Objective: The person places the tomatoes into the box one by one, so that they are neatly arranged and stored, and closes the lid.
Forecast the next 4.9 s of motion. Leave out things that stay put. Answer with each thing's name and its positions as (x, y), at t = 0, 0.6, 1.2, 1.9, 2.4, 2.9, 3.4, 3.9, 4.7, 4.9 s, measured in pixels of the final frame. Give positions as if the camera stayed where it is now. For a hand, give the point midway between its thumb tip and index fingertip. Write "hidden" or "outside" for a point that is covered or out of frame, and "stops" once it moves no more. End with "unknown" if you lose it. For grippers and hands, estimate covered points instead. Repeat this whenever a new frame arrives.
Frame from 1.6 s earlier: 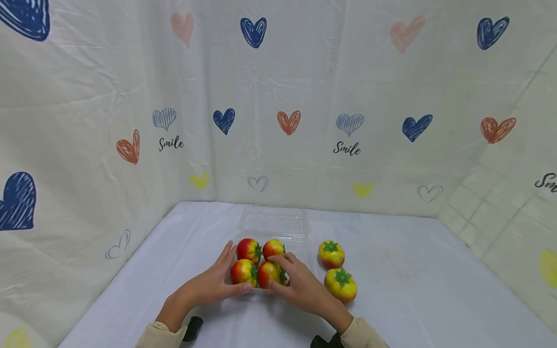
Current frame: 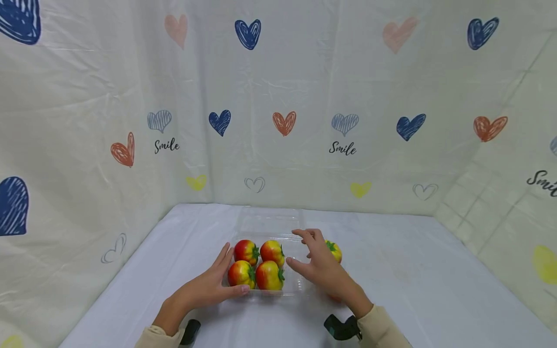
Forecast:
red and yellow tomato: (332, 253) (332, 253) (332, 253) (332, 254) (337, 253) (342, 246) (333, 238) (311, 239) (299, 250) (298, 250)
right hand: (296, 248) (330, 232) (338, 246) (338, 254) (344, 255) (347, 243) (334, 237) (318, 233) (307, 247) (305, 249)

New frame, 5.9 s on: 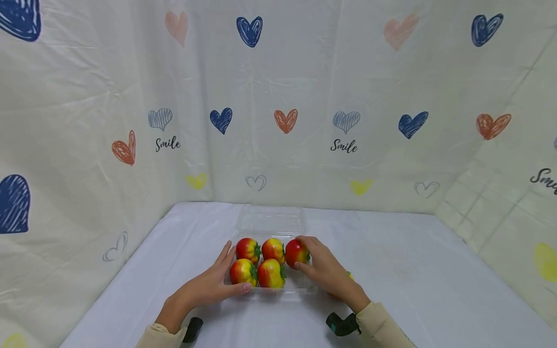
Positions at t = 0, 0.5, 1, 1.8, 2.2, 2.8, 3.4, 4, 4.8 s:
red and yellow tomato: (343, 280) (343, 280) (343, 280) (343, 280) (343, 280) (341, 284) (341, 280) (334, 257) (307, 257)
right hand: (302, 253) (302, 256) (301, 255) (311, 249) (323, 252) (332, 276) (337, 282) (333, 256) (309, 254)

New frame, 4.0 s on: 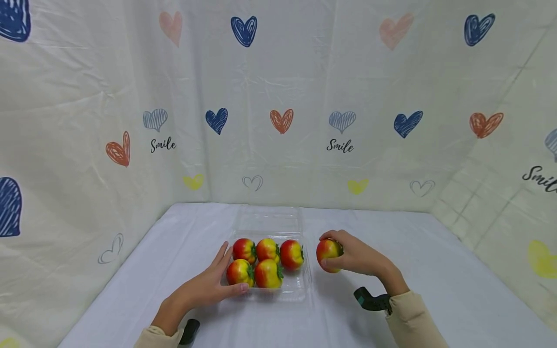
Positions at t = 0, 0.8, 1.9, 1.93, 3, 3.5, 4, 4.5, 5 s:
red and yellow tomato: (330, 255) (302, 256) (292, 272) (292, 272) (294, 275) stops
right hand: (329, 255) (305, 253) (294, 272) (293, 273) (295, 274) (292, 277) (296, 276) (299, 275) (312, 242)

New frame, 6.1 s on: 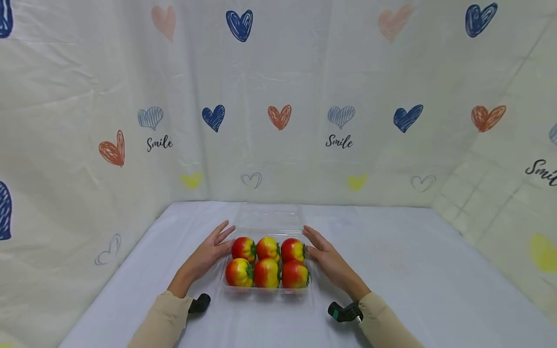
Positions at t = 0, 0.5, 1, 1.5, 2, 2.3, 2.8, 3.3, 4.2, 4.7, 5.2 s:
left hand: (237, 232) (233, 228) (236, 231) (235, 236) (235, 239) (235, 242) (228, 262) (229, 268) stops
right hand: (312, 238) (314, 235) (313, 237) (314, 240) (314, 241) (313, 242) (313, 242) (314, 242) (315, 244) (318, 270) (317, 276)

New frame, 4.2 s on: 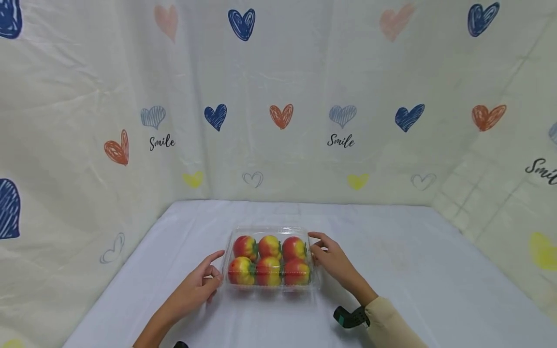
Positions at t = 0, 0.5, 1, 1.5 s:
right hand: (317, 242) (321, 267) (319, 274) (320, 276)

